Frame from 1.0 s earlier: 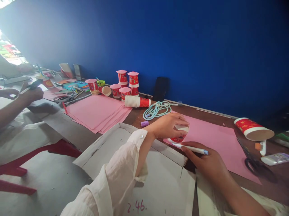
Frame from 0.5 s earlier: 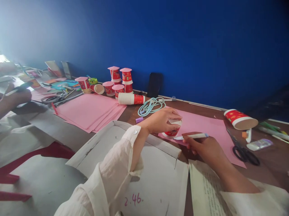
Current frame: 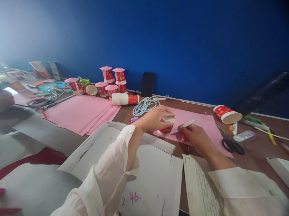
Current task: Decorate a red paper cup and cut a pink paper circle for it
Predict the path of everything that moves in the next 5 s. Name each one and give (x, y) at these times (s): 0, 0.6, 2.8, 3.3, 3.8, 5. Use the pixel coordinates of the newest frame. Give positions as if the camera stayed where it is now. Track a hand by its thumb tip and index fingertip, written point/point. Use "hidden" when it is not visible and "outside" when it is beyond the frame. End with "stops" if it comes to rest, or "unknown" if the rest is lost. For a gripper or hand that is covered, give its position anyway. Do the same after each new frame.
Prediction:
white marker pen: (184, 126) (182, 118) hidden hidden hidden (198, 120)
left hand: (172, 124)/(177, 119) (172, 124)/(176, 119) (172, 124)/(178, 118) (173, 123)/(177, 118) (172, 122)/(177, 118) (169, 118)/(174, 105)
right hand: (179, 126)/(181, 134) (179, 120)/(181, 126) unknown

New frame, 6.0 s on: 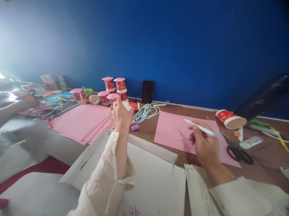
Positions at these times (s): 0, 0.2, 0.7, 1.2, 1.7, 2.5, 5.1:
white marker pen: (200, 128) (200, 128) (200, 128) (200, 128) (202, 126) (202, 130) (259, 171)
small lavender marker cap: hidden hidden hidden hidden (164, 121) (173, 129) (262, 184)
black-handled scissors: (234, 150) (234, 150) (234, 150) (234, 150) (234, 150) (234, 150) (231, 145)
left hand: (132, 108)/(120, 96) (132, 109)/(121, 97) (140, 111)/(142, 112) (138, 121)/(140, 120) (165, 121)/(165, 119) (173, 131)/(175, 128) (159, 125)/(157, 123)
right hand: (193, 124)/(192, 121) (194, 124)/(192, 121) (193, 125)/(191, 121) (193, 125)/(190, 122) (198, 124)/(191, 126) (197, 128)/(190, 130) (227, 151)/(239, 155)

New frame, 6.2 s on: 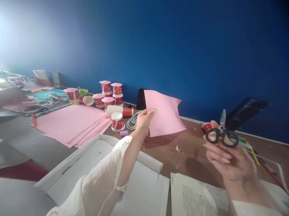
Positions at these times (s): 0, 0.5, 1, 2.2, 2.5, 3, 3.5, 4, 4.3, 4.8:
black-handled scissors: (222, 131) (202, 137) (201, 140) (180, 143) stops
pink paper sheet: (163, 114) (181, 143) (174, 121) (167, 101) (168, 101) (168, 102) (168, 103) (171, 104) (170, 106) (170, 107)
left hand: (157, 111)/(156, 111) (173, 134)/(171, 134) (161, 119)/(165, 120) (152, 111)/(158, 109) (153, 111)/(158, 109) (152, 111)/(157, 110) (152, 112)/(156, 109) (154, 113)/(159, 112) (154, 113)/(157, 112) (153, 112)/(155, 111)
right hand: (219, 138)/(213, 124) (202, 136)/(197, 131) (202, 141)/(195, 131) (176, 143)/(172, 141) (176, 143)/(173, 141) (175, 142)/(173, 140) (175, 144)/(172, 141) stops

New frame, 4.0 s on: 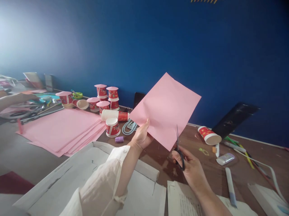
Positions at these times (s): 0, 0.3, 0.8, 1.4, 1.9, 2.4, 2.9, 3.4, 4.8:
pink paper sheet: (166, 110) (166, 112) (165, 113) (166, 115) (165, 115) (167, 115) (167, 116) (167, 117) (172, 118)

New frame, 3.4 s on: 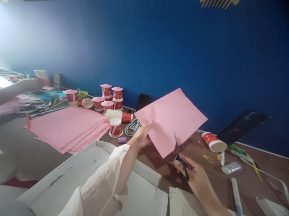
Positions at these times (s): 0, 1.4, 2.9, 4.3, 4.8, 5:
pink paper sheet: (171, 121) (176, 122) (175, 133) (172, 134) (176, 137) (176, 136)
left hand: (153, 123)/(155, 122) (150, 118)/(158, 120) (169, 135)/(173, 136) (167, 134)/(167, 135) (170, 136)/(169, 138) (169, 136)/(169, 139)

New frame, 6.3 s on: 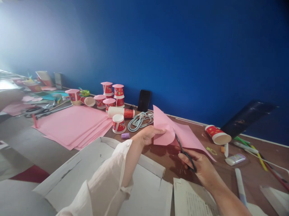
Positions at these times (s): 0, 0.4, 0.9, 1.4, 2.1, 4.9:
black-handled scissors: (183, 152) (182, 151) (186, 146) (179, 149) (185, 152) (182, 146)
pink paper sheet: (178, 131) (179, 133) (191, 133) (188, 138) (184, 136) (188, 136)
left hand: (168, 130)/(168, 130) (166, 131)/(167, 130) (173, 126)/(176, 131) (171, 127)/(172, 132) (167, 129)/(166, 130) (164, 115)/(164, 121)
right hand: (179, 152)/(175, 149) (178, 154)/(173, 153) (180, 147)/(178, 142) (172, 151)/(170, 146) (185, 150)/(177, 152) (178, 145)/(173, 145)

